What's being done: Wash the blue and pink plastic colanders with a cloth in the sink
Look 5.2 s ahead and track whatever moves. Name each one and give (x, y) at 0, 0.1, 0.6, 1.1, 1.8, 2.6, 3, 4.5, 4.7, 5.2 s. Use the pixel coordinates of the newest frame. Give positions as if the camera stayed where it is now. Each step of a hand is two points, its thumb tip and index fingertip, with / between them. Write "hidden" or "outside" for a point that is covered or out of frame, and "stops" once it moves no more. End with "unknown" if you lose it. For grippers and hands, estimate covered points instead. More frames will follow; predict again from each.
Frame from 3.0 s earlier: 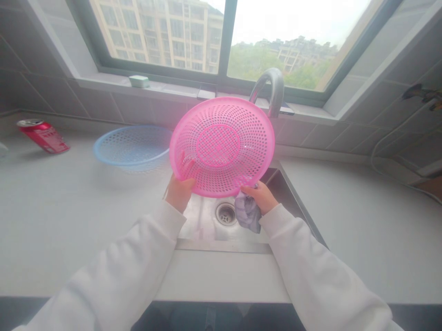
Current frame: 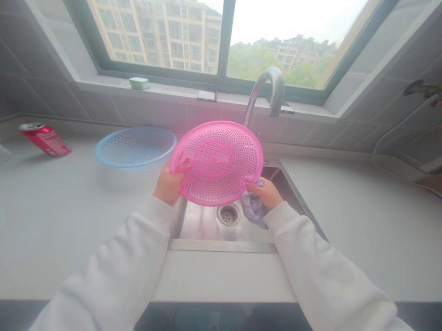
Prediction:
pink plastic colander: (216, 163) (217, 159) (217, 156) (219, 149) (212, 161) (211, 164) (208, 177) (221, 185) (222, 186) (220, 189)
lavender cloth: (253, 209) (255, 205) (253, 208) (251, 207) (251, 208) (253, 207) (254, 209) (256, 183) (251, 179) (259, 182)
left hand: (190, 176)/(182, 151) (192, 175)/(182, 152) (192, 176)/(182, 150) (197, 174)/(179, 146) (188, 171)/(175, 150) (190, 173)/(173, 143) (191, 179)/(185, 154) (201, 189)/(221, 181) (209, 195)/(226, 188) (205, 190)/(222, 178)
right hand: (244, 183)/(246, 179) (246, 180)/(247, 176) (244, 182)/(244, 178) (245, 183)/(244, 177) (240, 186)/(239, 182) (243, 182)/(242, 179) (241, 187)/(243, 186) (245, 186)/(252, 184) (240, 189)/(246, 186) (252, 179)/(258, 179)

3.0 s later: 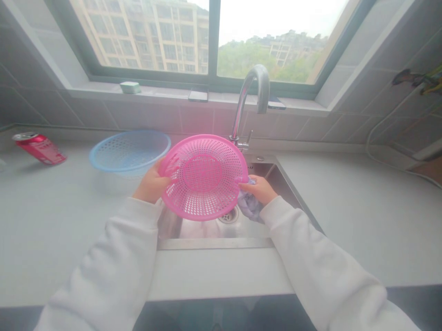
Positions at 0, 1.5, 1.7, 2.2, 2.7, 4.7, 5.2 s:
pink plastic colander: (203, 177) (217, 183) (218, 185) (216, 188) (235, 184) hidden (209, 156)
lavender cloth: (250, 205) (251, 179) (246, 176) (252, 179) (233, 191) (248, 208) (251, 193)
left hand: (185, 179)/(178, 155) (196, 188)/(215, 180) (204, 194)/(221, 186) (200, 189)/(217, 177) (211, 188)/(212, 172) unknown
right hand: (236, 184)/(238, 183) (240, 183)/(247, 181) (235, 187)/(242, 183) (246, 176)/(252, 176) (238, 169)/(241, 173) (241, 199)/(237, 195) (250, 173)/(249, 171)

